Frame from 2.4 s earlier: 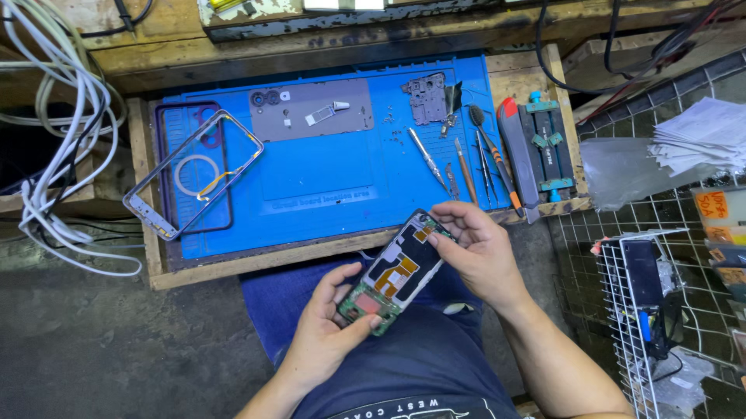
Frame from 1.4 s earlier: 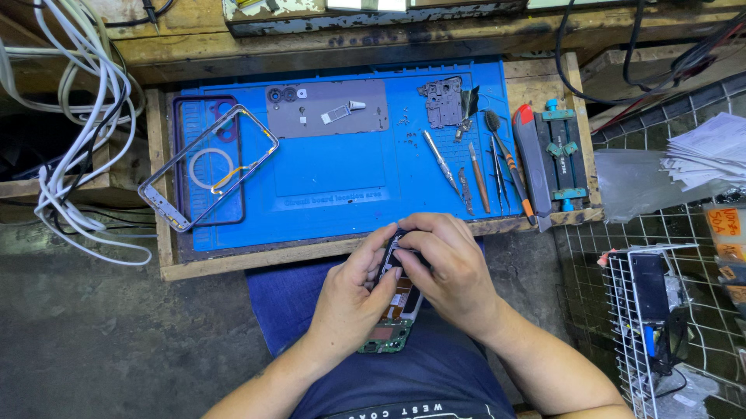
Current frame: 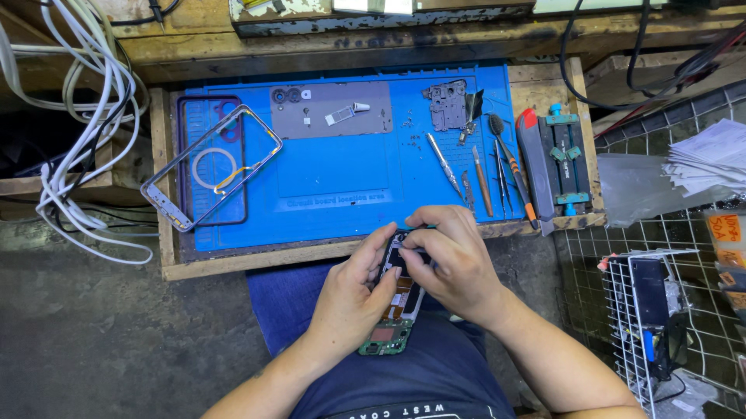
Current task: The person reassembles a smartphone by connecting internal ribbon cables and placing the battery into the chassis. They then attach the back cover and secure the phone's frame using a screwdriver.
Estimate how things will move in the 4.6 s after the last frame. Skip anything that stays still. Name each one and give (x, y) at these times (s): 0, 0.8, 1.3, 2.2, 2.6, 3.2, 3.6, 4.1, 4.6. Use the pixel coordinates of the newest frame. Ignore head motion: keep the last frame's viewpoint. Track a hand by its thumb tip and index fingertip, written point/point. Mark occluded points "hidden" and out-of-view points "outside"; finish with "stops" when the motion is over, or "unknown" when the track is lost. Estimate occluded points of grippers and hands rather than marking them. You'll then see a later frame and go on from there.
right hand: (405, 253)/(412, 245) (398, 248)/(399, 237) (401, 254)/(407, 246) (407, 275)/(410, 266) (398, 281)/(400, 273) (401, 260)/(399, 246) (400, 261)/(399, 247) (399, 256)/(402, 245) (400, 253)/(406, 249)

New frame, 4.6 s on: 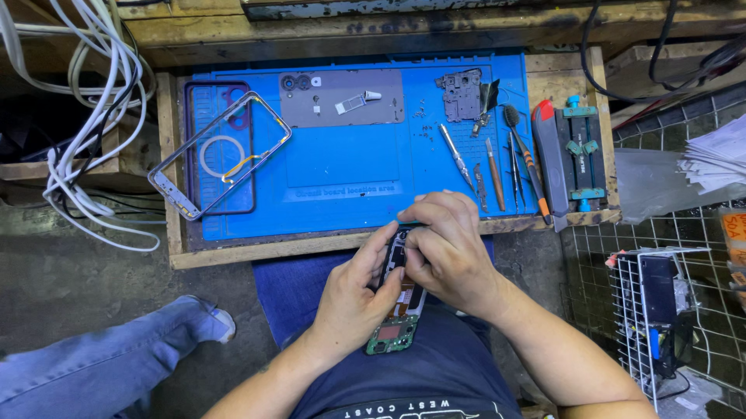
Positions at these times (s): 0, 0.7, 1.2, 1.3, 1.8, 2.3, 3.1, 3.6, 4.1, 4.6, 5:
left hand: (401, 271)/(395, 221) (405, 271)/(397, 218) (401, 244)/(392, 221) (400, 244)/(393, 223) (407, 246)/(399, 224) (410, 255)/(402, 220) (413, 253)/(404, 228) (407, 250)/(404, 226) (407, 248)/(405, 226) (411, 254)/(405, 227) (412, 253)/(407, 225)
right hand: (408, 248)/(415, 244) (422, 258)/(427, 253) (423, 254)/(427, 249) (424, 249)/(427, 245) (423, 244)/(424, 236) (425, 240)/(430, 227) (426, 248)/(431, 228) stops

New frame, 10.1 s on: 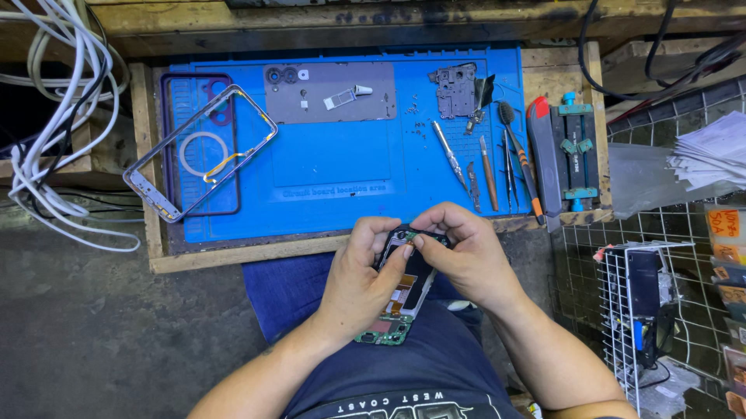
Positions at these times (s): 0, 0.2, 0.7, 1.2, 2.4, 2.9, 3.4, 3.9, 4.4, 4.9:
left hand: (408, 249)/(397, 222) (408, 253)/(397, 225) (400, 259)/(400, 224) (393, 252)/(394, 217) (393, 260)/(398, 252) (392, 264)/(398, 256) (392, 260)/(395, 255) (397, 261)/(400, 251) (399, 258)/(400, 251) (392, 249)/(382, 220)
right hand: (418, 241)/(414, 229) (417, 242)/(414, 229) (422, 247)/(418, 230) (416, 261)/(413, 245) (415, 263)/(410, 246) (417, 266)/(409, 250) (422, 261)/(417, 255) (421, 263)/(416, 251) (415, 255)/(421, 235) (413, 252)/(415, 245)

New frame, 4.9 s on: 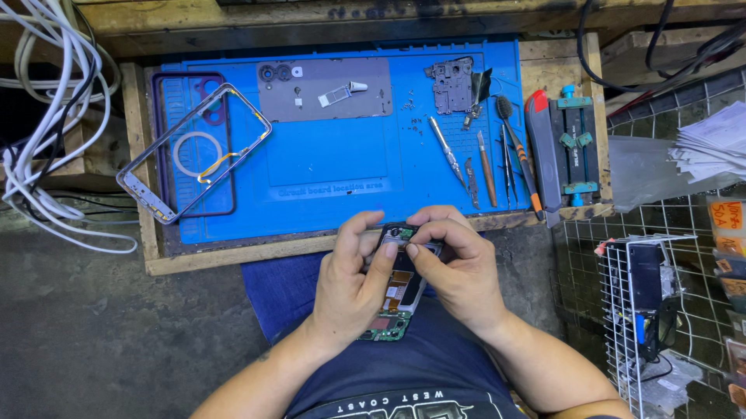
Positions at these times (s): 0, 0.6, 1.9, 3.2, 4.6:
left hand: (390, 248)/(380, 219) (396, 243)/(394, 229) (398, 247)/(398, 231) (404, 246)/(399, 234) (406, 255)/(403, 225)
right hand: (411, 251)/(413, 244) (411, 251)/(411, 248) (414, 252)/(421, 229) stops

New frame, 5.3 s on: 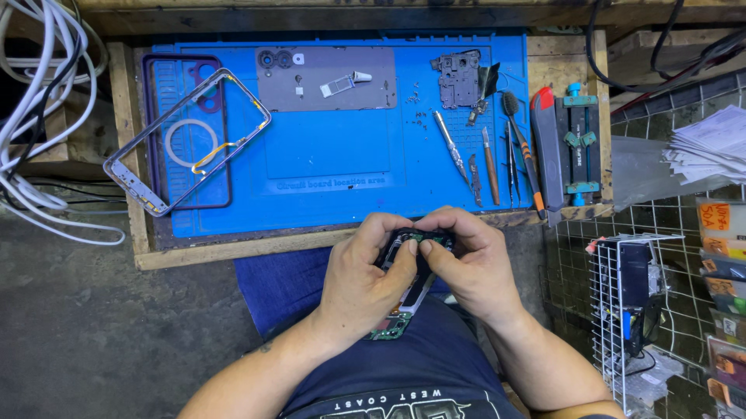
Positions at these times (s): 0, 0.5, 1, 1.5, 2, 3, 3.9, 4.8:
left hand: (413, 245)/(410, 230) (406, 238)/(412, 224) (409, 239)/(415, 225) (408, 242)/(416, 229) (406, 243)/(414, 231) (409, 243)/(407, 227) (406, 261)/(409, 219) (404, 251)/(403, 222)

